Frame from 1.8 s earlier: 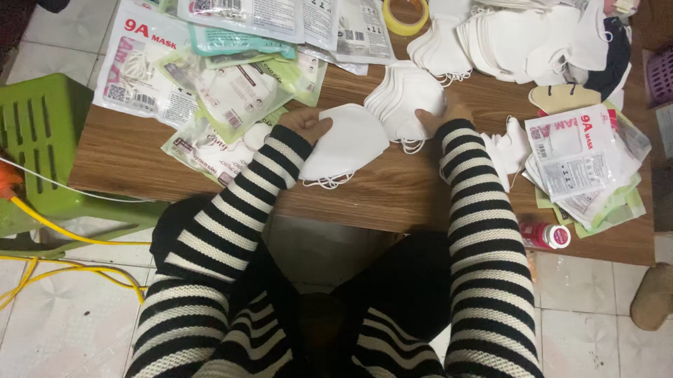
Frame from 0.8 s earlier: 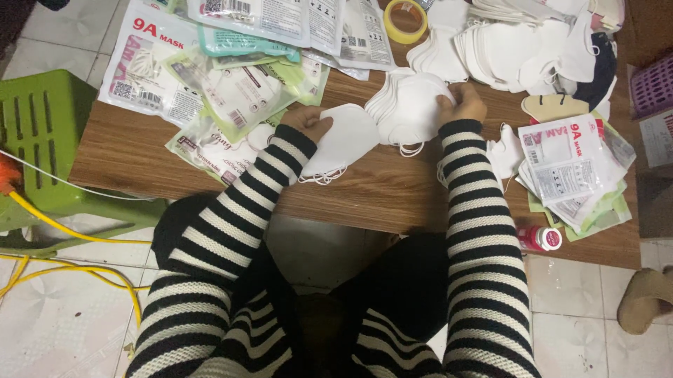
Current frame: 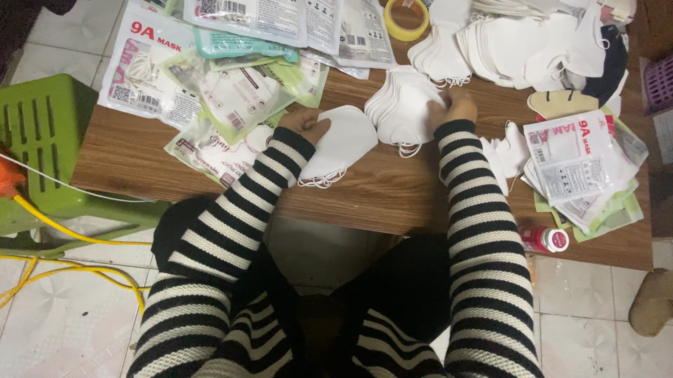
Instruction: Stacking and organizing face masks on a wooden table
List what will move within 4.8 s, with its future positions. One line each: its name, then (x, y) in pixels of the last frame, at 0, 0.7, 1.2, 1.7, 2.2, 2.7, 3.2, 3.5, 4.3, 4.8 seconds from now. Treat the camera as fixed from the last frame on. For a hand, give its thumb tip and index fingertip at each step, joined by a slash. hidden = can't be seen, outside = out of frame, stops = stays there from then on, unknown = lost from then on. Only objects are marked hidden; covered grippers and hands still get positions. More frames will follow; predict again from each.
white folded face mask: (414, 106) (387, 127) (352, 135) (351, 140) (349, 143) (349, 135) (345, 139) (342, 137) hidden hidden
white folded face mask: hidden hidden (417, 94) (417, 94) (417, 94) (417, 94) (417, 94) (414, 99) (348, 127) (347, 143)
left hand: (330, 114)/(329, 110) (320, 111)/(318, 108) (335, 115)/(332, 114) (335, 117)/(331, 113) (339, 120)/(338, 113) (334, 128)/(323, 85) (336, 124)/(334, 116) (332, 121)/(338, 117) (324, 109)/(326, 116) (334, 124)/(331, 132)
right hand: (434, 102)/(441, 97) (410, 100)/(413, 82) (371, 116)/(374, 106) (372, 114)/(373, 106) (364, 120)/(370, 112) (401, 94)/(405, 90) (413, 115)/(445, 87) (417, 113)/(449, 85) (365, 110)/(371, 108) (410, 112)/(440, 85)

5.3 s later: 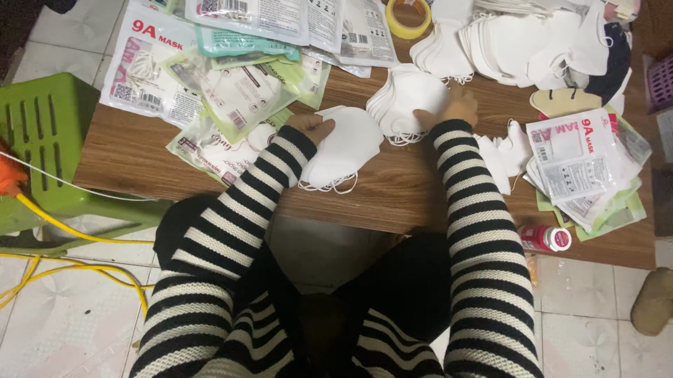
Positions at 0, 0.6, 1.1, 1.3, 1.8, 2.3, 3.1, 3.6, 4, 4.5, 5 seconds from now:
white folded face mask: (346, 144) (334, 136) hidden hidden hidden hidden hidden hidden hidden hidden hidden
white folded face mask: (416, 102) (394, 110) (346, 133) (343, 134) (348, 155) (339, 140) hidden hidden hidden hidden hidden
white folded face mask: hidden hidden (417, 94) (417, 94) (417, 94) (410, 98) (344, 126) (347, 149) (343, 147) (330, 136) hidden
white folded face mask: hidden hidden hidden hidden hidden hidden (415, 93) (415, 93) (413, 99) (377, 118) (345, 128)
left hand: (330, 120)/(330, 129) (322, 112)/(317, 128) (323, 112)/(321, 124) (325, 110)/(321, 125) (344, 132)/(336, 143) (329, 113)/(324, 119) (322, 103)/(325, 105) (337, 123)/(340, 125) (334, 119)/(334, 121) (318, 111)/(320, 114) (325, 104)/(326, 107)
right hand: (418, 112)/(453, 82) (414, 93)/(421, 87) (368, 117)/(373, 114) (365, 120)/(369, 122) (415, 110)/(442, 88) (437, 94)/(446, 86) (371, 110)/(375, 106) (411, 109)/(443, 86) (415, 107)/(446, 81) (400, 104)/(403, 102) (380, 104)/(385, 104)

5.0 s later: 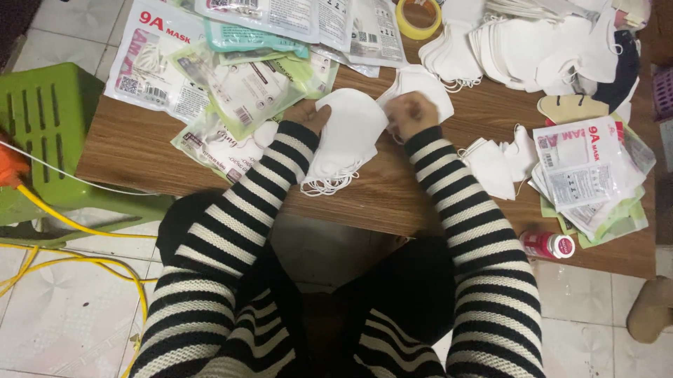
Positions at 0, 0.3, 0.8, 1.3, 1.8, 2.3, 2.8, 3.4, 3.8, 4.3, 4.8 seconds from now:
white folded face mask: (426, 87) (426, 87) (417, 98) (404, 103) (358, 127) (353, 128) (372, 117) (355, 129) (353, 138) (352, 146) (344, 147)
white folded face mask: hidden hidden hidden hidden (415, 87) (415, 87) (415, 87) (415, 87) (415, 87) (415, 87) (403, 97)
left hand: (329, 102)/(330, 105) (328, 114)/(329, 116) (327, 115)/(327, 116) (328, 105)/(327, 106) (334, 101)/(334, 104) (336, 105)/(333, 108) (331, 102)/(330, 104) (334, 105)/(335, 106) (345, 124)/(349, 110) (342, 132)/(350, 126) (337, 129)/(348, 123)
right hand: (385, 104)/(390, 104) (421, 109)/(448, 90) (442, 90)/(453, 84) (439, 82)/(446, 71) (390, 107)/(394, 98) (400, 97)/(398, 92) (412, 95)/(415, 90) (380, 112)/(384, 109) (380, 116)/(385, 111) (416, 113)/(445, 89) (435, 95)/(447, 85)

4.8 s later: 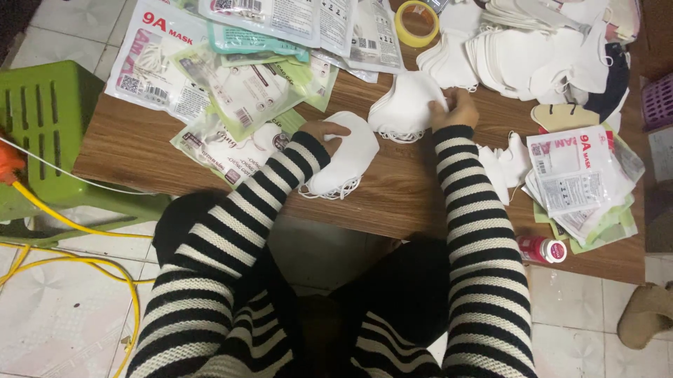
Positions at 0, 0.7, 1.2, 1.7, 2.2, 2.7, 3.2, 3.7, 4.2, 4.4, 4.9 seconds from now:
white folded face mask: (409, 103) (406, 103) (403, 103) (404, 103) (404, 96) (356, 150) (351, 156) (349, 142) (341, 137) (333, 130) hidden
white folded face mask: hidden hidden hidden hidden hidden (408, 99) (408, 99) (409, 103) (411, 96) (404, 91) (348, 132)
left hand: (338, 133)/(348, 128) (340, 133)/(350, 129) (338, 129)/(344, 124) (339, 136)/(347, 132) (339, 118)/(338, 125) (343, 125)/(333, 126) (345, 130)/(338, 138) (336, 114)/(336, 115) (331, 108)/(333, 113) (322, 102)/(328, 108) (330, 107)/(335, 111)
right hand: (435, 102)/(446, 93) (440, 101)/(443, 96) (416, 117)/(434, 101) (414, 116)/(434, 105) (430, 93)/(438, 91) (389, 121)/(391, 115) (413, 121)/(436, 101) (414, 120)/(439, 102) (432, 97)/(440, 95) (430, 94)/(438, 92) (369, 134)/(373, 119)

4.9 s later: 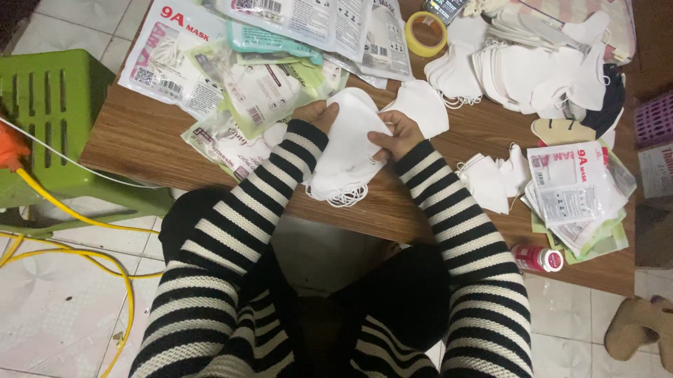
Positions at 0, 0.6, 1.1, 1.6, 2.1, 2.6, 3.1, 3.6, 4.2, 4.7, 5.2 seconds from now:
white folded face mask: (351, 131) (363, 139) (361, 143) (348, 140) (340, 130) hidden hidden hidden hidden hidden hidden
white folded face mask: (422, 105) (422, 105) (422, 105) (419, 105) (406, 114) (360, 138) (361, 133) (360, 140) (354, 123) (359, 155) (359, 151)
white folded face mask: hidden hidden hidden hidden hidden (420, 102) (420, 102) (420, 102) (420, 102) (420, 102) (445, 106)
left hand: (332, 107)/(337, 112) (346, 110)/(344, 114) (347, 116)/(347, 120) (330, 113)/(330, 117) (326, 106)/(328, 110) (345, 108)/(346, 109) (320, 103)/(323, 108) (344, 113)/(347, 119) (331, 103)/(333, 102) (343, 132)/(345, 129) (339, 127)/(339, 132)
right hand: (369, 135)/(374, 122) (417, 128)/(442, 112) (416, 128)/(446, 106) (450, 100)/(456, 97) (443, 101)/(454, 86) (390, 122)/(394, 103) (401, 129)/(398, 111) (390, 126)/(391, 114) (419, 124)/(443, 109) (418, 125)/(445, 110) (462, 101)/(463, 104)

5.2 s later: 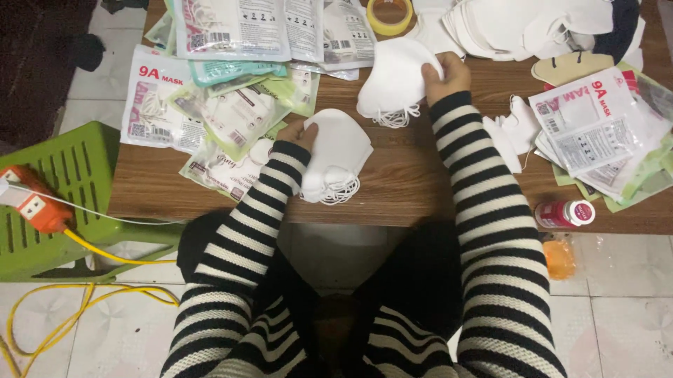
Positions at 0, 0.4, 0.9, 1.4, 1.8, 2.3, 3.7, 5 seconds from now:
white folded face mask: (399, 77) (344, 136) (338, 135) (347, 137) (342, 142) hidden hidden hidden
white folded face mask: hidden (401, 83) (401, 83) (401, 83) (402, 83) (346, 133) (347, 143) (331, 158)
white folded face mask: hidden hidden hidden hidden hidden (399, 85) (399, 85) (368, 116)
left hand: (315, 125)/(318, 130) (315, 118)/(321, 119) (316, 119)/(323, 115) (318, 121)/(324, 117) (318, 125)/(323, 121) (314, 117)/(316, 117) (326, 127)/(329, 124) (319, 103)/(330, 124)
right hand: (428, 66)/(430, 68) (368, 113)/(368, 108) (389, 98)/(391, 98) (411, 102)/(435, 77) (432, 70)/(433, 70) (371, 114)/(378, 112) (407, 94)/(427, 81) (394, 92)/(399, 85)

